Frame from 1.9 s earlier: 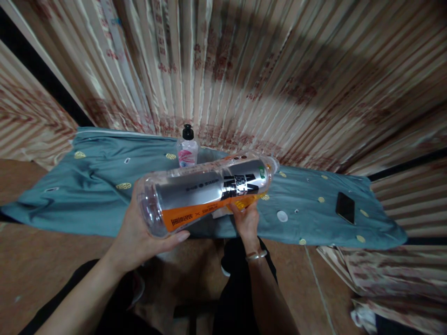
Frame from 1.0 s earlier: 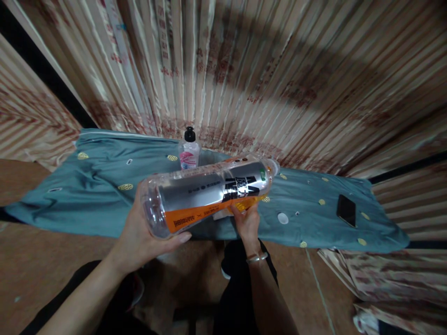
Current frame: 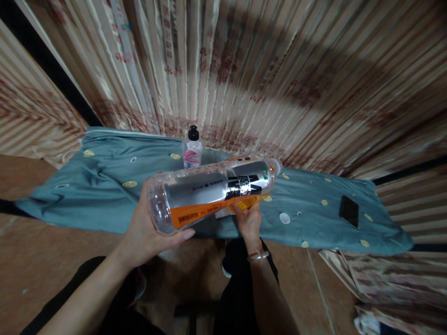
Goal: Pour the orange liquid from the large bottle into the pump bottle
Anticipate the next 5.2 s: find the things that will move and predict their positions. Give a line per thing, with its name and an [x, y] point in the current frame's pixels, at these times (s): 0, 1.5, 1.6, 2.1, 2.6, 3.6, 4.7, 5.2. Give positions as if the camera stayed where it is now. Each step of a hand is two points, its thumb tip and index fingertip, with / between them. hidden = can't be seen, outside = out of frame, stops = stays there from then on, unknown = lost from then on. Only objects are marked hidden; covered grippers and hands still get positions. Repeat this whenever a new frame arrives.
left hand: [195, 222]/[174, 178] [198, 225]/[181, 182] [197, 223]/[179, 178] [197, 223]/[178, 180] [197, 223]/[181, 182] [197, 223]/[181, 186] [197, 225]/[184, 182] [198, 226]/[182, 187]

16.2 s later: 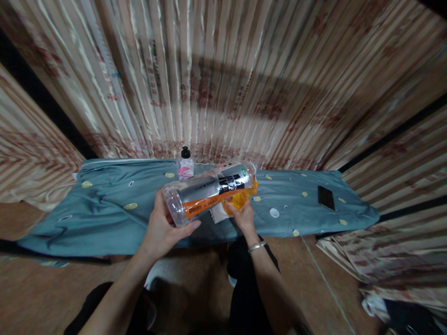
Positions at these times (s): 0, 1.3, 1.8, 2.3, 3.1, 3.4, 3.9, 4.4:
left hand: [201, 217]/[179, 190] [201, 218]/[177, 190] [201, 218]/[178, 190] [201, 217]/[179, 190] [202, 218]/[179, 189] [202, 218]/[179, 190] [203, 221]/[179, 192] [200, 222]/[180, 201]

